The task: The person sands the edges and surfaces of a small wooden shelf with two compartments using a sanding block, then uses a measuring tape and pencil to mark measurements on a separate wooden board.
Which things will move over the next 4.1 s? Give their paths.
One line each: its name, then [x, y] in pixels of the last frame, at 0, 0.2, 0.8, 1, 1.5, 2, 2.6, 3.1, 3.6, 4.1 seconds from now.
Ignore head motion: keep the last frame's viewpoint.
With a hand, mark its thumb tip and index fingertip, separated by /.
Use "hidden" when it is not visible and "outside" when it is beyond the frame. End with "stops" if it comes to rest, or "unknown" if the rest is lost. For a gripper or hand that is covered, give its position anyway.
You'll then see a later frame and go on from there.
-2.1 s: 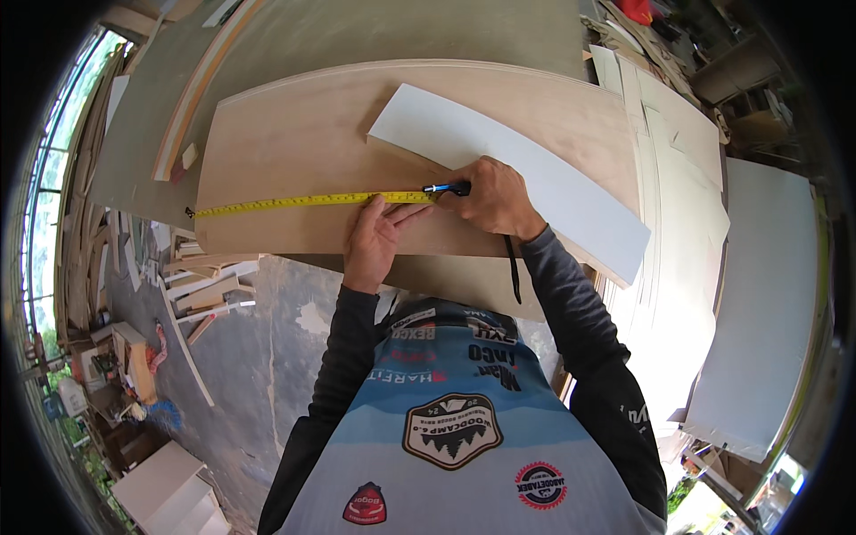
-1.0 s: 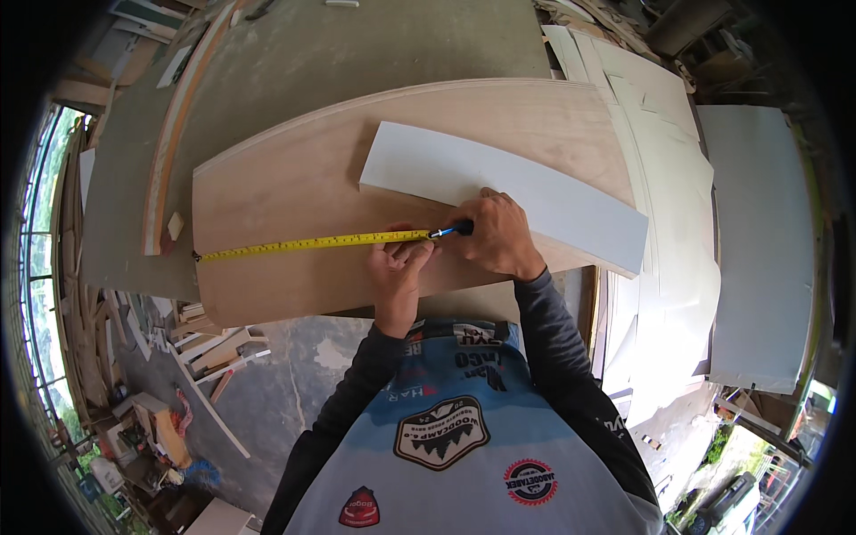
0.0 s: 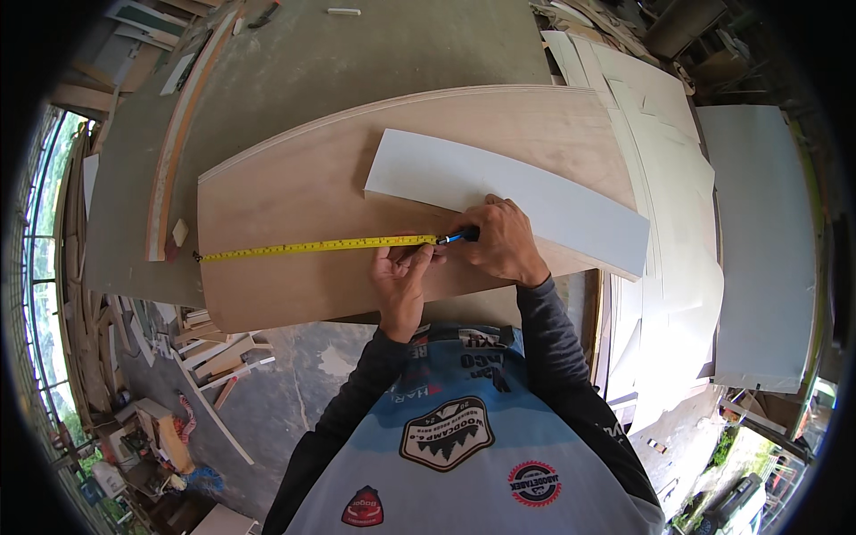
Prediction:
left hand: [428, 246]/[418, 229] [429, 245]/[419, 227] [428, 244]/[419, 229] [428, 244]/[419, 229] [428, 244]/[418, 231] [421, 246]/[417, 229] [413, 246]/[414, 229] [405, 244]/[414, 230] stops

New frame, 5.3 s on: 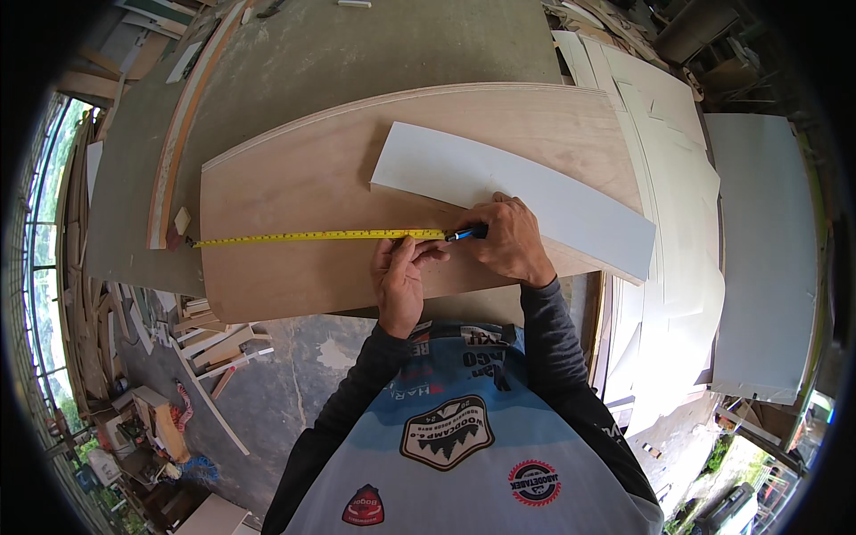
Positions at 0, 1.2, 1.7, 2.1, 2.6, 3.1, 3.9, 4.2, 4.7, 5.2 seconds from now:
blue pencil: hidden [447, 117] [430, 139] [425, 141] [426, 140] [424, 139] [427, 139] [425, 139] [429, 137] [493, 151]

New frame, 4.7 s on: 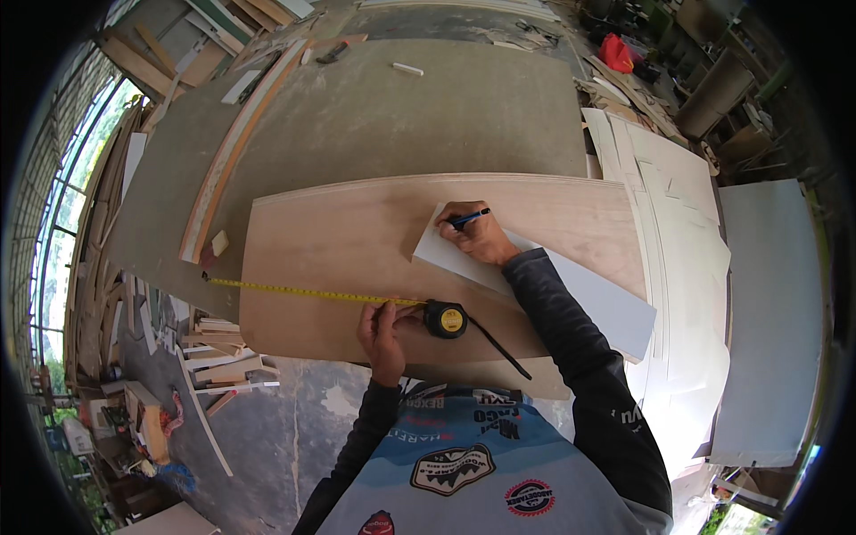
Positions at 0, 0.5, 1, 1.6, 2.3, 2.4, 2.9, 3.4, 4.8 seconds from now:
black and yellow tape measure: [445, 318] [447, 316] [519, 411] [529, 508] [560, 510] [562, 498] [567, 471] [565, 473] [548, 513]
blue pencil: [465, 218] [521, 241] [514, 435] hidden hidden hidden hidden hidden hidden
left hand: [388, 304]/[391, 295] [389, 304]/[397, 298] [492, 394]/[497, 391] [520, 459]/[516, 461] [570, 358]/[564, 352] [572, 347]/[566, 340] [552, 314]/[553, 303] [560, 317]/[572, 297] [556, 423]/[564, 422]
right hand: [441, 228]/[440, 225] [484, 223]/[472, 219] [502, 423]/[520, 397] [513, 509]/[524, 493] [551, 507]/[565, 500] [555, 495]/[570, 488] [560, 468]/[575, 461] [559, 470]/[574, 463] [548, 509]/[550, 513]

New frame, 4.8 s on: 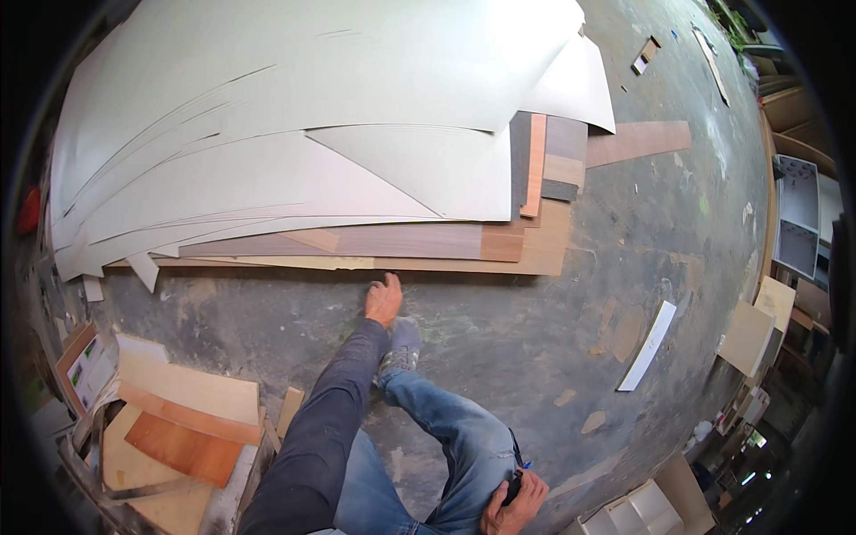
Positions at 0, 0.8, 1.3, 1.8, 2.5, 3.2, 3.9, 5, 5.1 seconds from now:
black and yellow tape measure: [512, 487] [492, 472] outside outside outside outside outside outside outside
blue pencil: hidden [383, 398] outside outside outside outside hidden hidden hidden
left hand: [389, 292]/[389, 273] [383, 410]/[373, 403] outside outside outside outside unknown
right hand: [503, 486]/[520, 471] [478, 473]/[503, 447] outside outside outside outside outside/[202, 534] outside outside

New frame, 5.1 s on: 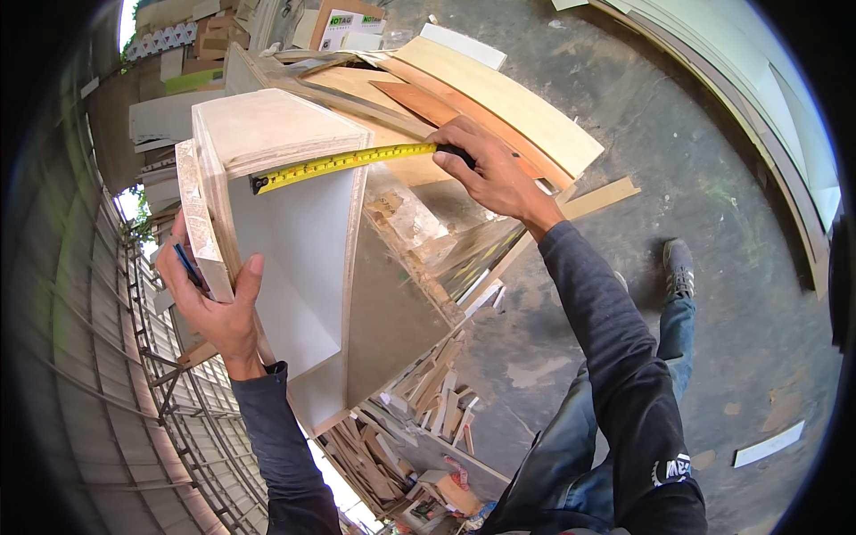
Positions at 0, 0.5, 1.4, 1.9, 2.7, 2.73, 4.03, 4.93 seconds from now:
black and yellow tape measure: [452, 154] [451, 162] [540, 216] [747, 318] [268, 381] stops
blue pencil: [189, 266] [184, 270] [206, 254] [233, 218] [246, 358] [243, 357] [192, 272] [238, 265]
left hand: [259, 255]/[185, 218] [249, 255]/[182, 225] [278, 269]/[197, 221] [247, 238]/[228, 209] [248, 362]/[246, 356] [245, 361]/[243, 355] [274, 317]/[261, 307] [275, 319]/[262, 308]
right hand: [440, 159]/[435, 149] [433, 161]/[428, 149] [534, 221]/[528, 208] [752, 269]/[751, 242] [302, 356]/[277, 354] [299, 355]/[274, 352] [183, 278]/[213, 276] [259, 286]/[255, 286]

